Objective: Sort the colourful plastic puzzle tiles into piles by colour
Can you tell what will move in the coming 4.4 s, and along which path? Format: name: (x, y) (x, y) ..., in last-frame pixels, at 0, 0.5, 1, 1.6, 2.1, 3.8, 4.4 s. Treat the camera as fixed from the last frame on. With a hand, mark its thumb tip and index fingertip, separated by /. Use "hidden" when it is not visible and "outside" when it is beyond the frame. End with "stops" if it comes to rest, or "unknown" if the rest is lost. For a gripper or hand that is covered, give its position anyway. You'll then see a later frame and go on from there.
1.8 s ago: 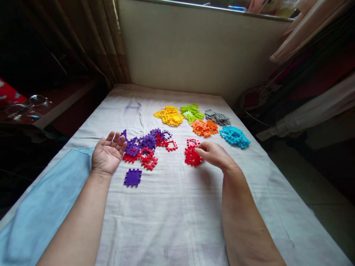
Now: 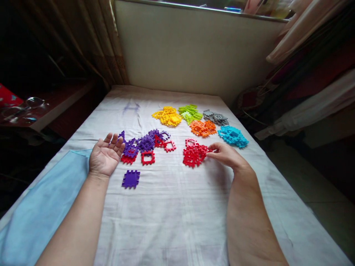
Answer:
red arch frame tile: (169, 146) (169, 146) (169, 148) (191, 145) (190, 144) hidden hidden
red cut-out tile: (159, 141) (159, 141) (159, 141) (159, 141) (159, 141) (187, 147) hidden
right hand: (206, 154)/(207, 153) (194, 148)/(192, 148) (171, 155)/(171, 151) (194, 148)/(193, 149) (193, 147)/(192, 150) (189, 148)/(190, 154) (151, 169)/(149, 158)

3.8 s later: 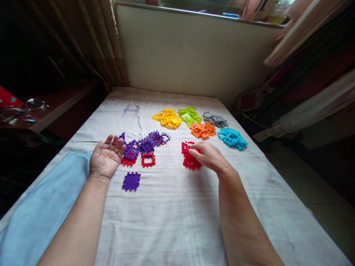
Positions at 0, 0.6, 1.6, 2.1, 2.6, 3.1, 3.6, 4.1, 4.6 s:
red square frame tile: (148, 160) (148, 159) (186, 151) hidden hidden hidden hidden hidden hidden
solid red square tile: (128, 161) (128, 161) (128, 161) (128, 161) (128, 161) (127, 162) (137, 165) (171, 149) (191, 156)
left hand: (103, 139)/(110, 136) (109, 139)/(113, 137) (111, 140)/(115, 137) (116, 141)/(128, 138) (109, 139)/(123, 136) (107, 138)/(119, 135) (107, 138)/(119, 135) (109, 138)/(120, 136) (156, 157)/(156, 149)
right hand: (190, 150)/(191, 155) (152, 171)/(149, 160) (185, 157)/(186, 157) (148, 175)/(143, 168) (143, 172)/(141, 165) (139, 165)/(135, 162) (144, 167)/(146, 166) (176, 156)/(176, 156) (197, 159)/(196, 163)

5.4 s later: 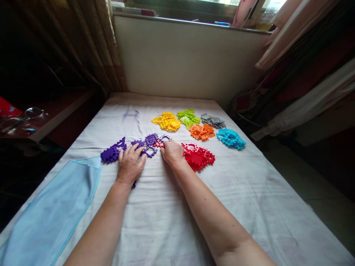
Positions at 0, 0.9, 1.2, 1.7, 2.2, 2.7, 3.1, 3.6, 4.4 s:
small red openwork tile: (159, 144) (200, 152) hidden hidden hidden hidden hidden hidden hidden
pile of red tiles: (197, 157) (197, 157) (199, 155) (214, 159) (232, 160) stops
solid purple square tile: (131, 188) (131, 188) (131, 188) (131, 188) (131, 188) (131, 188) (131, 188) (128, 183) (136, 174)
purple square frame tile: (150, 151) (150, 151) (150, 151) (150, 151) (150, 151) (150, 151) (152, 154) (167, 163) (167, 163)
left hand: (144, 155)/(144, 148) (143, 156)/(144, 148) (143, 156)/(144, 148) (143, 156)/(144, 149) (143, 156)/(144, 149) (122, 144)/(119, 141) (131, 150)/(130, 146) (138, 184)/(131, 159) (99, 140)/(113, 137)
right hand: (162, 147)/(164, 147) (205, 154)/(202, 148) (175, 156)/(179, 149) (197, 155)/(198, 152) (215, 155)/(216, 153) (163, 146)/(163, 138) (151, 143)/(151, 139) (177, 151)/(172, 148) (162, 163)/(166, 151)

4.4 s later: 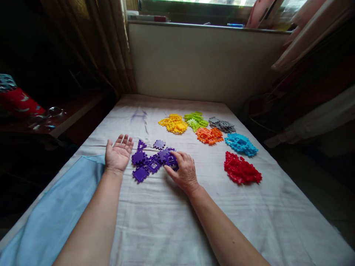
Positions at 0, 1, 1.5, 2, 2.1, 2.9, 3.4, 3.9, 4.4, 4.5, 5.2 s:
purple window tile: hidden (171, 153) (170, 153) (169, 152) (169, 152) (194, 145) (190, 147) (189, 145) (189, 145) (189, 145) hidden
solid purple square tile: (164, 155) (164, 155) (164, 155) (164, 155) (164, 155) (164, 155) (164, 155) (164, 155) (165, 154) (165, 153) (194, 143)
right hand: (167, 164)/(171, 152) (187, 151)/(188, 148) (174, 158)/(173, 154) (172, 157)/(173, 151) (172, 156)/(173, 152) (198, 145)/(199, 143) (198, 145)/(197, 144) (171, 159)/(171, 150) (167, 162)/(167, 150) (166, 163)/(165, 150) (195, 147)/(199, 141)

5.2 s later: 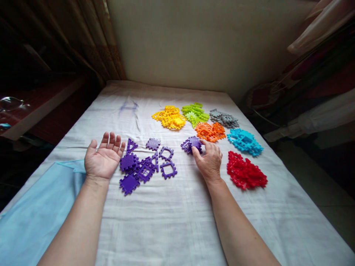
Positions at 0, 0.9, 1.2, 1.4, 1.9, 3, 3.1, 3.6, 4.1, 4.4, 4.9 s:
purple square frame tile: (168, 170) (168, 169) (172, 168) (185, 158) (195, 156) hidden hidden hidden (194, 161) stops
purple arch frame tile: (166, 154) (166, 154) (166, 154) (166, 154) (166, 154) (178, 151) (181, 149) (181, 154) stops
purple triangle tile: (155, 159) (155, 159) (155, 159) (155, 159) (155, 159) (155, 159) (155, 159) (155, 159) (155, 160) (157, 160) (163, 163)
right hand: (195, 147)/(199, 140) (161, 175)/(169, 159) (172, 171)/(174, 162) (184, 163)/(185, 154) (194, 159)/(195, 153) (177, 158)/(178, 159) (180, 156)/(181, 157) (171, 160)/(170, 160) (160, 173)/(157, 165) (158, 170)/(156, 167) (166, 170)/(164, 169)

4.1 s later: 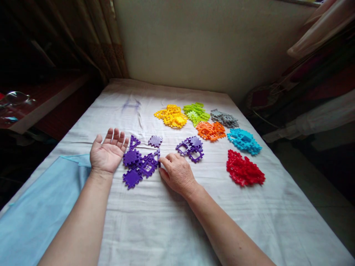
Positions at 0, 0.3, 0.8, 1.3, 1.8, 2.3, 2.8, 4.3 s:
purple triangle tile: (157, 156) (158, 156) (165, 159) (182, 147) (179, 152) (205, 148) (200, 149) hidden
purple window tile: (148, 167) (148, 167) (148, 167) (148, 167) (148, 167) (148, 167) (148, 167) (200, 155)
right hand: (162, 169)/(158, 161) (160, 166)/(158, 163) (168, 166)/(166, 165) (183, 154)/(183, 153) (180, 158)/(179, 157) (210, 153)/(209, 154) (201, 154)/(199, 156) (199, 159)/(202, 153)

